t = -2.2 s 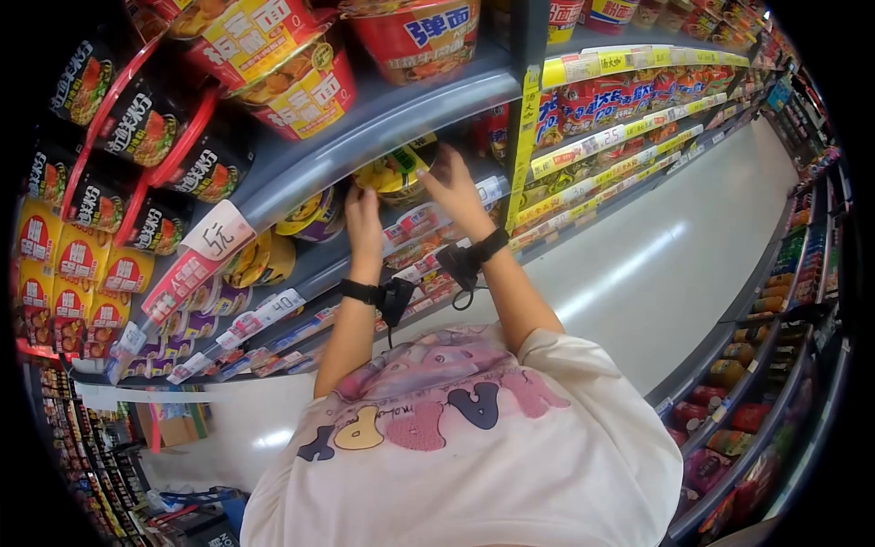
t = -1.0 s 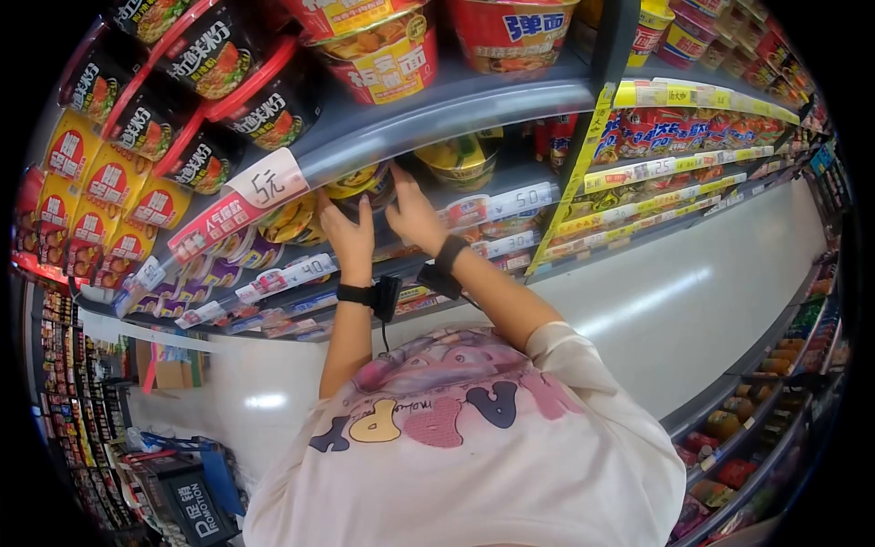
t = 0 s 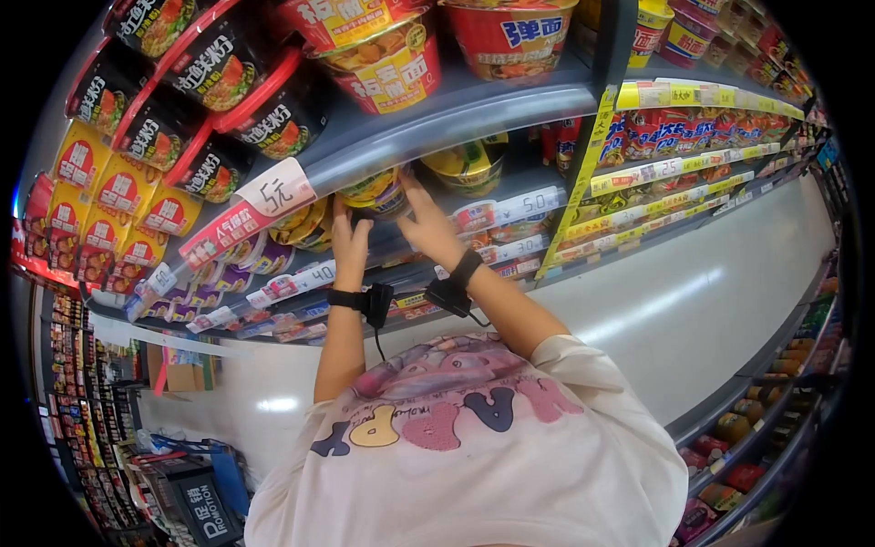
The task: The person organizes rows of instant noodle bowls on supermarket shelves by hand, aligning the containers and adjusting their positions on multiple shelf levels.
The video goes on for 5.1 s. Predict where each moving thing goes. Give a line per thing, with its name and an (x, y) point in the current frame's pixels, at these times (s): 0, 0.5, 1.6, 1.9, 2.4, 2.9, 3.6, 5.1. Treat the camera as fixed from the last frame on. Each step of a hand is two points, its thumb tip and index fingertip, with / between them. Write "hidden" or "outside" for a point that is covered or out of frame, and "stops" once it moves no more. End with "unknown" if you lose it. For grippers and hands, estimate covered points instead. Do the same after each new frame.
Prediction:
purple noodle bowl with yellow lid: (373, 191) (379, 190) (401, 191) (388, 196) (377, 202) stops
yellow and dark green noodle bowl: (302, 223) (302, 223) (296, 233) (288, 236) (288, 236) (288, 236) (299, 229) (273, 240)
left hand: (366, 221)/(340, 190) (372, 217)/(342, 190) (293, 248)/(289, 239) (311, 258)/(301, 245) (374, 242)/(341, 207) (362, 248)/(340, 217) (306, 252)/(282, 230) (275, 235)/(254, 224)
right hand: (401, 219)/(406, 169) (392, 232)/(401, 180) (426, 154)/(424, 149) (417, 156)/(413, 153) (416, 166)/(414, 158) (417, 175)/(424, 169) (309, 216)/(322, 201) (304, 242)/(307, 215)

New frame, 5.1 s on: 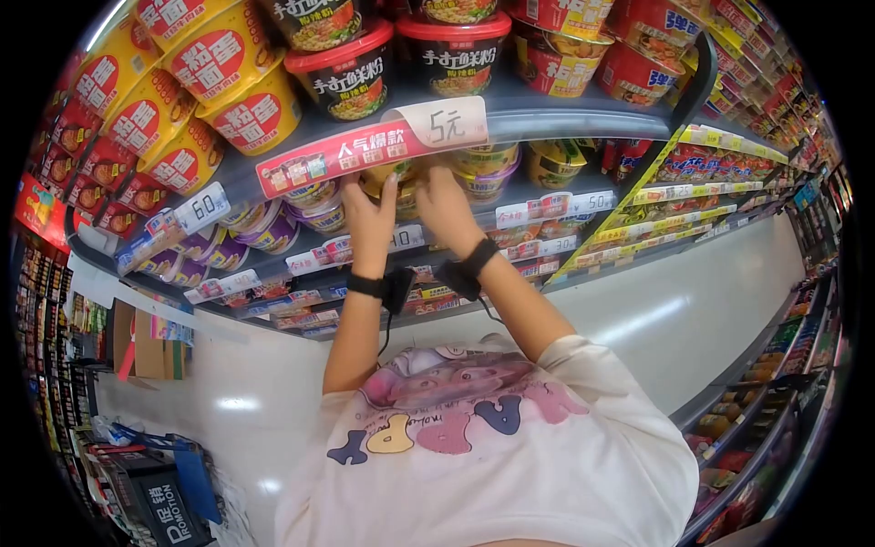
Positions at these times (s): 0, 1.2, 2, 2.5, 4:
left hand: (387, 178)/(357, 163) (405, 185)/(359, 161) (409, 183)/(358, 156) (366, 161)/(364, 165) (379, 207)/(362, 178)

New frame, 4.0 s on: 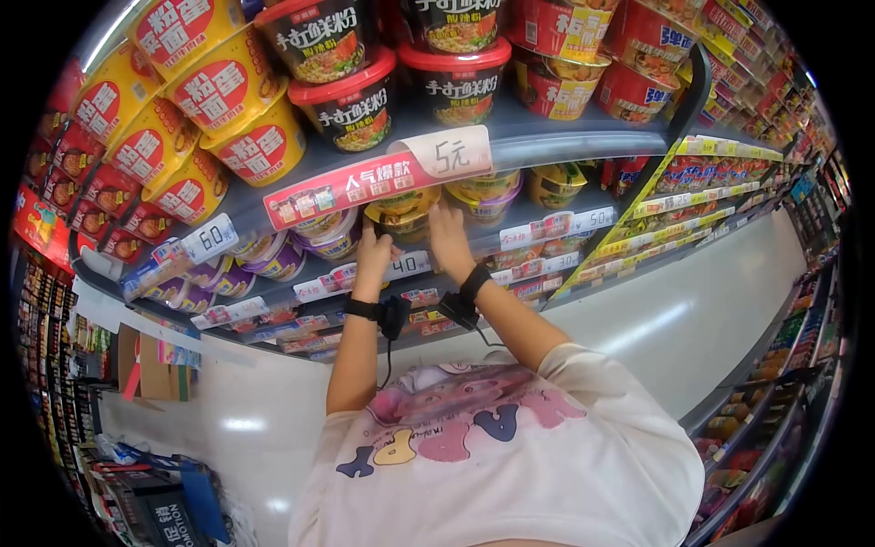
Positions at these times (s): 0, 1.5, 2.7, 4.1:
left hand: (385, 234)/(367, 206) (537, 230)/(525, 200) (545, 257)/(540, 254) (309, 258)/(277, 237)
right hand: (430, 214)/(437, 196) (585, 162)/(591, 157) (602, 215)/(594, 213) (344, 258)/(345, 212)

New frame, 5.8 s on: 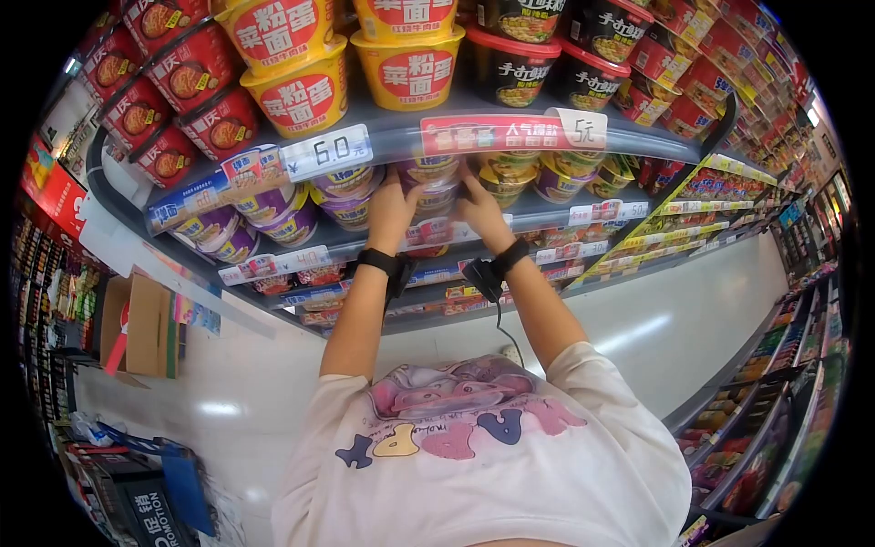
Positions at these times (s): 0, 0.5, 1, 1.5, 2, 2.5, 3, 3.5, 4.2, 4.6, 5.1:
left hand: (423, 188)/(392, 166) (377, 212)/(363, 199) (351, 193)/(305, 175) (348, 194)/(306, 175) (338, 200)/(307, 178) (327, 203)/(304, 187) (247, 231)/(233, 207) (256, 231)/(230, 201) (253, 235)/(231, 202) stops
right hand: (459, 202)/(460, 164) (433, 220)/(437, 224) (372, 196)/(377, 154) (378, 198)/(378, 158) (376, 202)/(378, 162) (375, 220)/(381, 179) (303, 238)/(298, 199) (300, 231)/(296, 187) (298, 224)/(292, 189) (291, 217)/(287, 221) (291, 217)/(289, 207)

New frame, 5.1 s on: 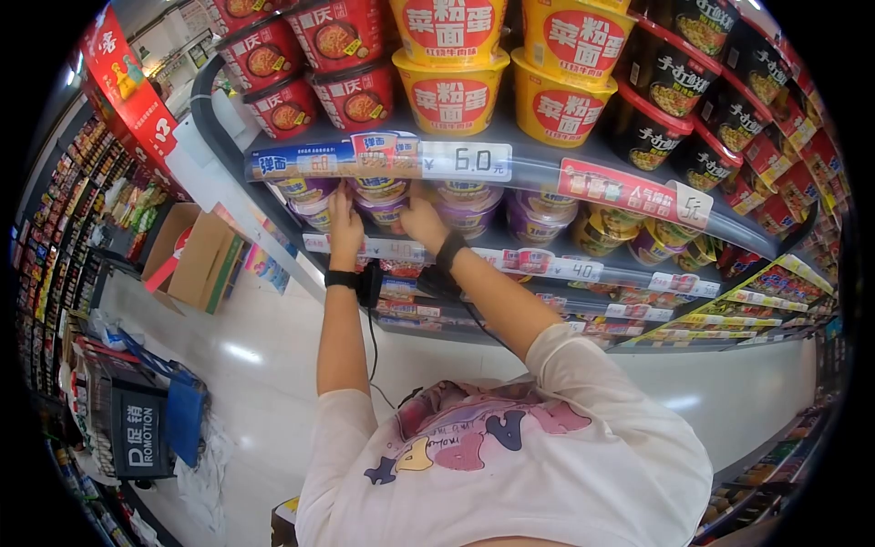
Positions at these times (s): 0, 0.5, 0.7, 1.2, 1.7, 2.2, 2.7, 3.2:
left hand: (350, 212)/(344, 178) (366, 209)/(353, 200) (366, 206)/(352, 198) (361, 202)/(354, 192) (359, 203)/(358, 196) (362, 204)/(355, 197) (293, 247)/(296, 242) (296, 250)/(291, 267)
right hand: (401, 206)/(399, 196) (407, 230)/(422, 197) (406, 228)/(420, 192) (406, 239)/(411, 201) (405, 248)/(410, 205) (407, 251)/(418, 207) (352, 256)/(346, 235) (341, 270)/(343, 272)

